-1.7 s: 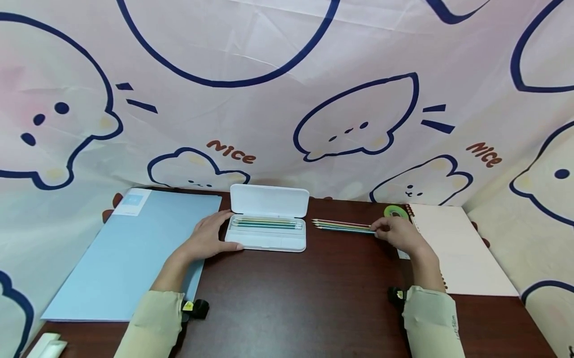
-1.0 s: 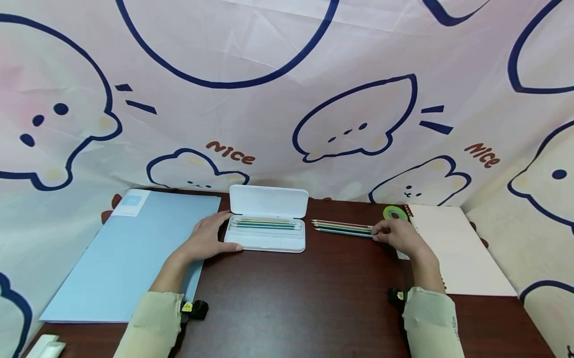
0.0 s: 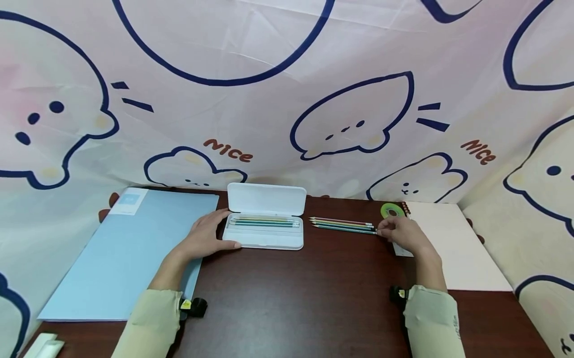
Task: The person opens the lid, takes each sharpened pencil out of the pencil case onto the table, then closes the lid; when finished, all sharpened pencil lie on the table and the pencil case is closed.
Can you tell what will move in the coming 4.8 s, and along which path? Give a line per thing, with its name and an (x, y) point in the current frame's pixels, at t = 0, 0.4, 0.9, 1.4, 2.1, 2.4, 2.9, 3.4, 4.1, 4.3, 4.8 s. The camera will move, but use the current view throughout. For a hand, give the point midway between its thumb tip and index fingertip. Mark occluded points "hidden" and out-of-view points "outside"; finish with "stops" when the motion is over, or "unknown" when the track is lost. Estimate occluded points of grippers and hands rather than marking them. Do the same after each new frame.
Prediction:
dark blue pencil: (265, 225) (265, 225) (265, 225) (265, 225) (265, 225) (265, 225) (265, 225) (264, 228) (265, 230) (266, 228) (286, 217)
right hand: (373, 231) (370, 225) (368, 225) (365, 225) (332, 233) (320, 233) (288, 224) (282, 230) (282, 230) (283, 227) (302, 220)

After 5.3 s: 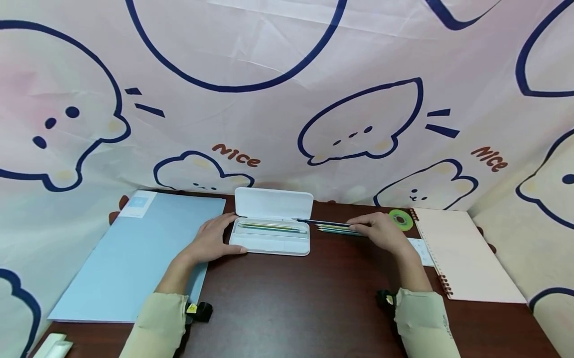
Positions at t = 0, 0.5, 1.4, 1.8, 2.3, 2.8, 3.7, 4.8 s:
dark blue pencil: (326, 223) (349, 227) (351, 236) (350, 235) (352, 234) (352, 234) (349, 235) (355, 235)
right hand: (343, 225) (371, 231) (370, 237) (369, 239) (376, 239) (378, 239) (374, 235) (286, 235)

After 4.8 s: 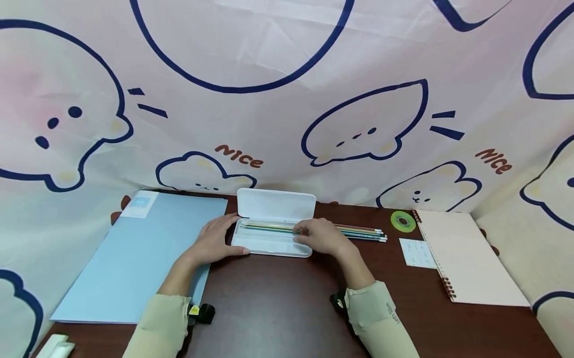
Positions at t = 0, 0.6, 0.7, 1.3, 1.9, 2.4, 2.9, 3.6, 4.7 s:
teal pencil: (273, 230) (273, 229) (273, 229) (273, 235) (278, 228) (319, 226) (351, 234) (356, 238) (358, 240)
right hand: (288, 236) (291, 239) (291, 238) (288, 237) (300, 232) (335, 234) (369, 239) (376, 242) (376, 242)

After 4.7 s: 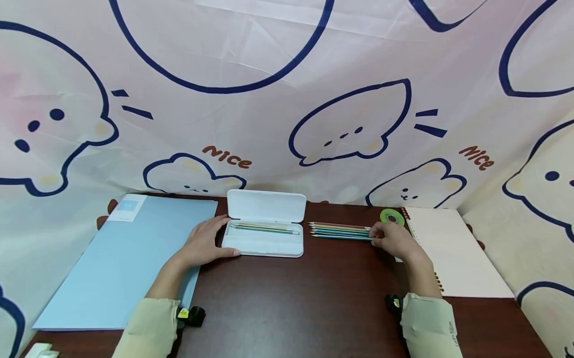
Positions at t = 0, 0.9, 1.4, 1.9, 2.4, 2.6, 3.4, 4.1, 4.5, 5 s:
teal pencil: (265, 230) (265, 230) (265, 230) (265, 230) (265, 230) (265, 230) (263, 237) (266, 233) (285, 230) (319, 227)
right hand: (366, 240) (367, 236) (366, 236) (357, 230) (306, 226) (286, 232) (283, 241) (287, 232) (305, 229) (337, 228)

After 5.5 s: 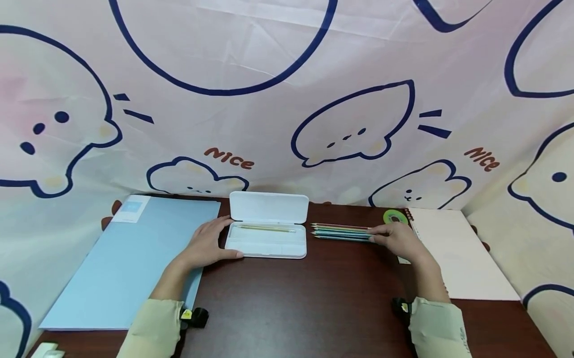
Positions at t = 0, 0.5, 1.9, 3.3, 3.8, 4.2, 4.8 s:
right hand: (363, 235) (367, 241) (371, 241) (318, 222) (286, 228) (281, 235) (285, 242)

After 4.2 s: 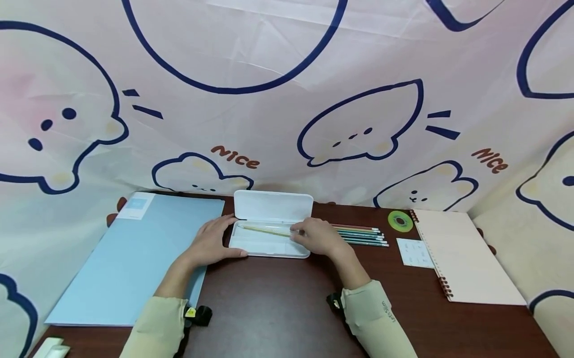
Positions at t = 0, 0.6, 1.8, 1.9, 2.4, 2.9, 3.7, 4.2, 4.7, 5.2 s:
pale yellow pencil: (270, 232) (269, 238) (316, 230) (324, 230) (349, 238) (352, 243) stops
right hand: (286, 235) (289, 241) (331, 231) (338, 232) (365, 243) (371, 246) (371, 248) (374, 248) (377, 249) (378, 249)

